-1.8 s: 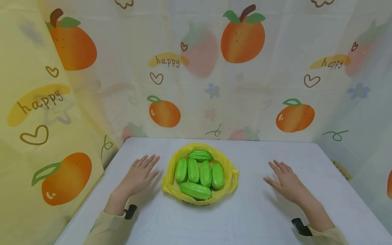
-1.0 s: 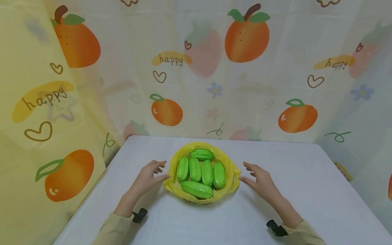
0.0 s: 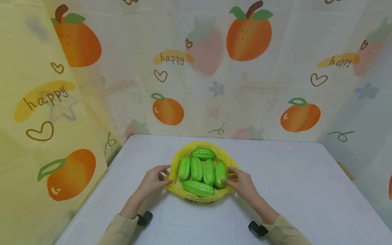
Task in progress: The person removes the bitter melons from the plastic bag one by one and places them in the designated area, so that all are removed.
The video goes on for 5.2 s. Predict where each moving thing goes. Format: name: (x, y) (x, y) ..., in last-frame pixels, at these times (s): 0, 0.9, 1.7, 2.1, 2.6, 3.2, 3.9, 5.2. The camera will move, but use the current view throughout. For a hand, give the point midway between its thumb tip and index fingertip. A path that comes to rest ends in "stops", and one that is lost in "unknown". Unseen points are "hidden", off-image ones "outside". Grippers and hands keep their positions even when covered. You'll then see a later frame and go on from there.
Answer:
green bitter melon: (220, 174) (220, 175) (219, 174) (219, 174) (219, 172) (224, 165) (234, 162) (254, 163)
right hand: (220, 173) (217, 175) (216, 176) (217, 175) (217, 172) (222, 166) (232, 162) (252, 164)

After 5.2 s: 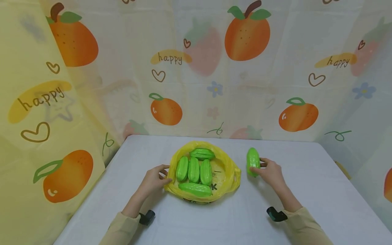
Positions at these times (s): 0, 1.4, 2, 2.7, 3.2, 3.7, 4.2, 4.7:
right hand: (251, 164) (254, 163) (252, 164) (252, 165) (251, 165) (253, 164) (253, 161) (243, 160)

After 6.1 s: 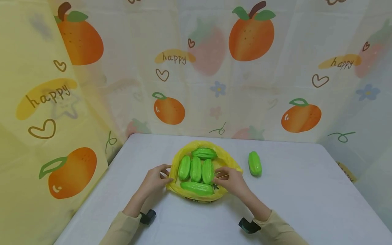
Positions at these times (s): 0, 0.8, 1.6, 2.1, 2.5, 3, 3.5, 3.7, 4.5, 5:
green bitter melon: (197, 188) (197, 188) (196, 189) (196, 189) (197, 188) (199, 186) (206, 178) (208, 177) (221, 167) (231, 163)
right hand: (210, 175) (202, 186) (200, 190) (200, 190) (200, 190) (203, 186) (209, 180) (211, 178) (224, 171) (234, 167)

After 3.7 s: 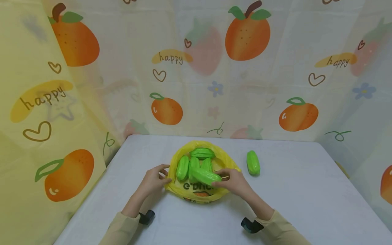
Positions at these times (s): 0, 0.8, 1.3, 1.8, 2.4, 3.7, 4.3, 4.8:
green bitter melon: (206, 177) (220, 167) (229, 162) (238, 161) (251, 159) (271, 161) (272, 162) (269, 163)
right hand: (209, 178) (222, 171) (232, 166) (240, 164) (252, 164) (272, 167) stops

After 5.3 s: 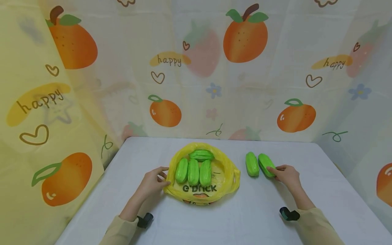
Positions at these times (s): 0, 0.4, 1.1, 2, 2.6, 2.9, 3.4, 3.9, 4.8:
right hand: (269, 169) (267, 169) (265, 168) (264, 168) (268, 167) (269, 166) (260, 160) (244, 157) (217, 162)

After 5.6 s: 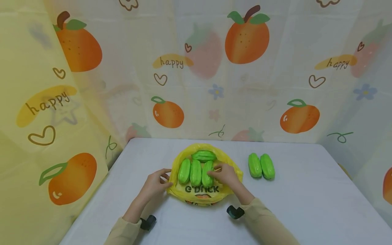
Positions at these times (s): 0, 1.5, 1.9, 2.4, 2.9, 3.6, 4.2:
green bitter melon: (208, 174) (206, 175) (206, 175) (206, 175) (206, 175) (208, 172) (215, 165)
right hand: (207, 170) (206, 173) (206, 173) (206, 173) (206, 173) (207, 169) (215, 164)

